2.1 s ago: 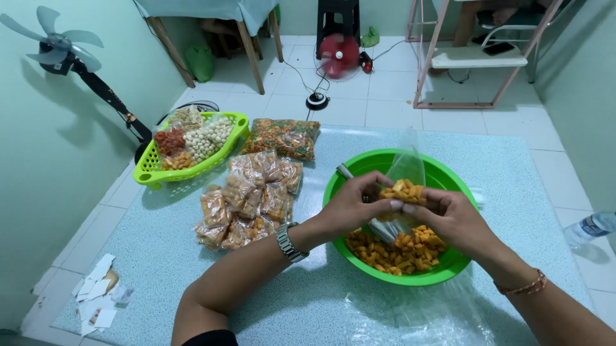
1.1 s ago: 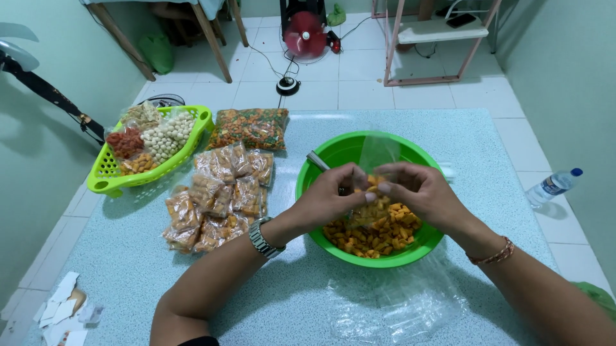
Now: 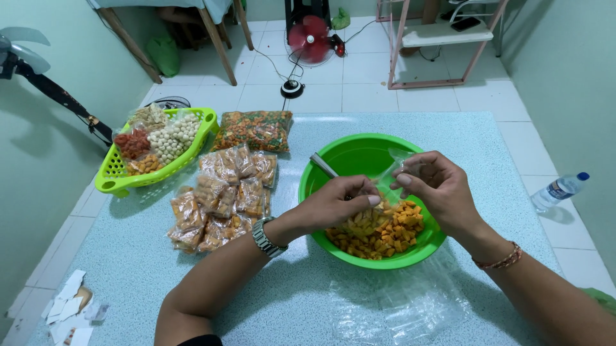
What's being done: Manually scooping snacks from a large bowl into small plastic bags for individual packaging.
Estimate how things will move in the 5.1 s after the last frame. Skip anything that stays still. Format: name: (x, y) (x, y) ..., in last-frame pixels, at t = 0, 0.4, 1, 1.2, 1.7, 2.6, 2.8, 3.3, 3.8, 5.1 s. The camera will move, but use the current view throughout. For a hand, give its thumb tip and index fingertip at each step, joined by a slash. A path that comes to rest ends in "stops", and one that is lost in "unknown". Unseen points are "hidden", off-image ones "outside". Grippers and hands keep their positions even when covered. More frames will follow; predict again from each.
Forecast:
small clear plastic bag filled with orange snacks: (372, 207) (370, 210) (369, 218) (369, 212) (371, 208) (374, 202) (369, 195) (368, 175) (375, 177) (375, 180)
left hand: (380, 198)/(378, 203) (378, 197)/(371, 208) (377, 204)/(369, 212) (383, 217)/(369, 207) (384, 228)/(378, 206) (381, 217)/(378, 202) (374, 191)/(372, 180) (372, 184)/(363, 161) (373, 192)/(371, 166) (373, 190)/(374, 167)
right hand: (401, 180)/(403, 165) (399, 180)/(412, 183) (403, 179)/(405, 205) (409, 172)/(402, 180) (402, 179)/(397, 179) (418, 162)/(422, 157) (435, 151)/(431, 126) (382, 191)/(379, 170) (378, 185)/(379, 169) (376, 193)/(376, 170)

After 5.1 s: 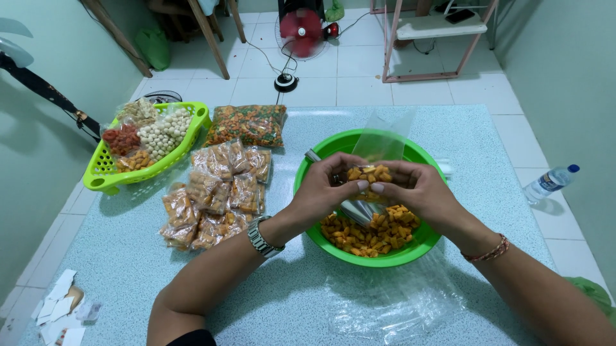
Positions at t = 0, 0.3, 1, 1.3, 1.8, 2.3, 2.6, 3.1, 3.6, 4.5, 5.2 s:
small clear plastic bag filled with orange snacks: (371, 175) (373, 176) (369, 188) (370, 190) (371, 191) (374, 191) (376, 193) (374, 195) (375, 197) (374, 201) (376, 203)
left hand: (368, 185)/(369, 161) (367, 183)/(369, 159) (346, 178)/(364, 174) (346, 179)/(363, 177) (346, 177)/(362, 176) (346, 172)/(362, 173) (349, 175)/(365, 178) (348, 175)/(365, 177) (349, 178)/(367, 180) stops
right hand: (372, 187)/(371, 165) (374, 185)/(373, 163) (391, 175)/(383, 172) (392, 175)/(386, 178) (391, 179)/(380, 186) (392, 178)/(379, 186) (392, 180)/(372, 170) (391, 179)/(371, 174) (390, 180)/(371, 175) (391, 183)/(371, 181) (390, 184)/(370, 181)

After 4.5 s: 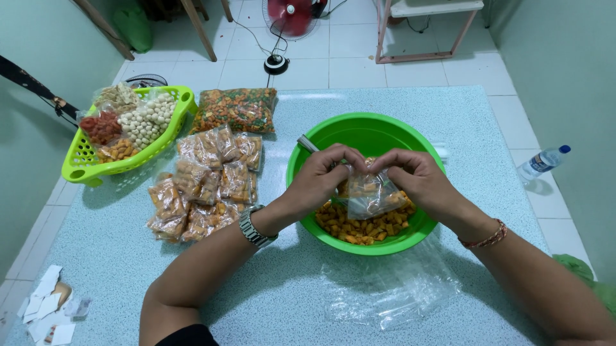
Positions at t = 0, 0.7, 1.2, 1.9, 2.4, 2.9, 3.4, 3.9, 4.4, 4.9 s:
small clear plastic bag filled with orange snacks: (371, 188) (372, 190) (373, 191) (372, 192) (370, 191) (371, 192) (368, 189) (369, 181) (369, 173) (366, 160)
left hand: (345, 168)/(367, 170) (348, 167)/(366, 170) (347, 168)/(366, 171) (347, 169)/(366, 173) (346, 170)/(365, 175) (347, 171)/(364, 177) (346, 167)/(365, 171) (347, 167)/(364, 164) (360, 175)/(364, 163) (358, 176)/(369, 144)
right hand: (388, 169)/(367, 167) (387, 170)/(366, 167) (385, 171)/(365, 167) (385, 171)/(366, 169) (385, 172)/(364, 169) (384, 173)/(366, 171) (384, 168)/(367, 164) (376, 172)/(369, 161) (384, 170)/(376, 160) (377, 187)/(375, 140)

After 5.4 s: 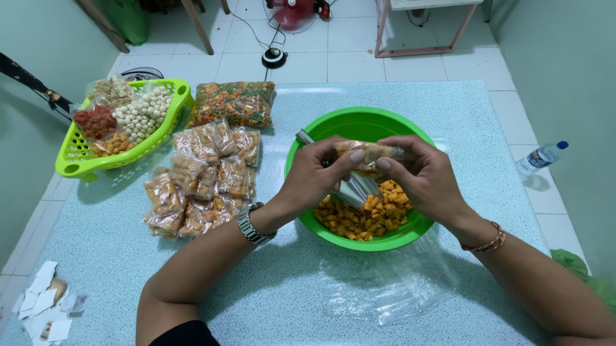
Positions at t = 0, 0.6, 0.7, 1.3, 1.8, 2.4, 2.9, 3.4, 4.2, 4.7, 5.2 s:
small clear plastic bag filled with orange snacks: (368, 156) (362, 160) (358, 161) (148, 168) (155, 254) stops
empty clear plastic bag: hidden hidden hidden hidden hidden hidden (354, 282) (367, 275) (355, 199) (379, 162) (358, 158)
left hand: (360, 155)/(364, 149) (363, 173)/(364, 151) (353, 170)/(354, 150) (160, 163)/(153, 156) (171, 274)/(157, 258) (298, 310)/(337, 292) (319, 269)/(329, 265) (343, 280)/(351, 280) (345, 171)/(354, 163) (379, 162)/(387, 127) (343, 117)/(323, 103)
right hand: (382, 162)/(378, 141) (380, 172)/(375, 151) (376, 183)/(377, 140) (362, 190)/(354, 170) (362, 189)/(353, 172) (379, 169)/(373, 158) (374, 178)/(366, 170) (371, 180)/(364, 172) (370, 200)/(353, 158) (380, 172)/(373, 152) (376, 175)/(367, 158)

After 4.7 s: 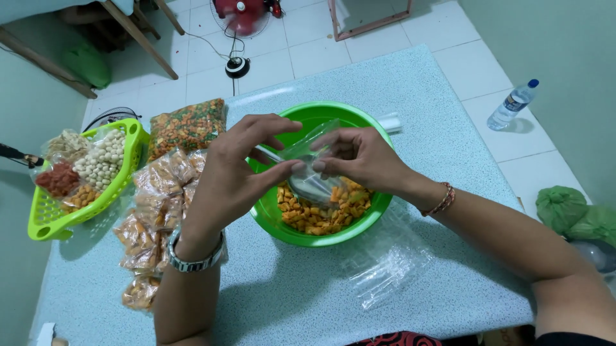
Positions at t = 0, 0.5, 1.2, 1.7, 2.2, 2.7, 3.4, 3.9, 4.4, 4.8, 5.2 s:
empty clear plastic bag: (310, 161) (289, 163) (292, 159) (292, 166) (300, 177) (310, 160) (305, 173) (324, 187) (311, 155) stops
left hand: (301, 164)/(300, 128) (255, 129)/(228, 122) (248, 128)/(222, 102) (290, 162)/(250, 87) (300, 138)/(291, 135) (273, 140)/(267, 112) (301, 192)/(314, 166) (310, 179)/(341, 145) (273, 134)/(265, 105) (283, 152)/(276, 133) (277, 143)/(275, 137)
right hand: (317, 169)/(310, 151) (315, 174)/(307, 157) (319, 164)/(312, 149) (315, 172)/(307, 154) (307, 196)/(291, 167) (314, 172)/(319, 164) (314, 195)/(300, 165) (332, 216)/(297, 177) (329, 189)/(315, 162) (328, 178)/(319, 151) (326, 177)/(316, 150)

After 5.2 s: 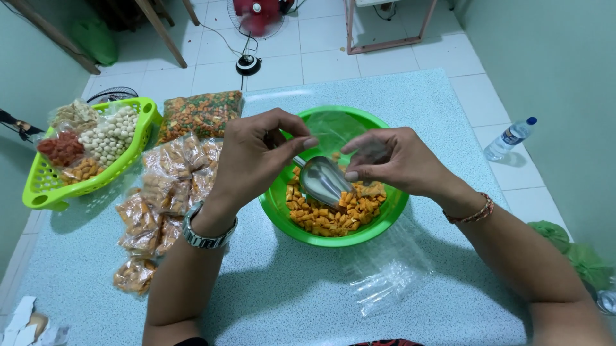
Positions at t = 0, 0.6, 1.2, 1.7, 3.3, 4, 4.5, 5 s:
empty clear plastic bag: (342, 152) (341, 153) (348, 183) (363, 194) (351, 191) stops
left hand: (311, 138)/(311, 131) (306, 143)/(306, 135) (322, 152)/(336, 143) (324, 194)/(339, 176) (326, 161)/(326, 155) (326, 159)/(326, 160) (324, 171)/(343, 140) (326, 179)/(339, 171)

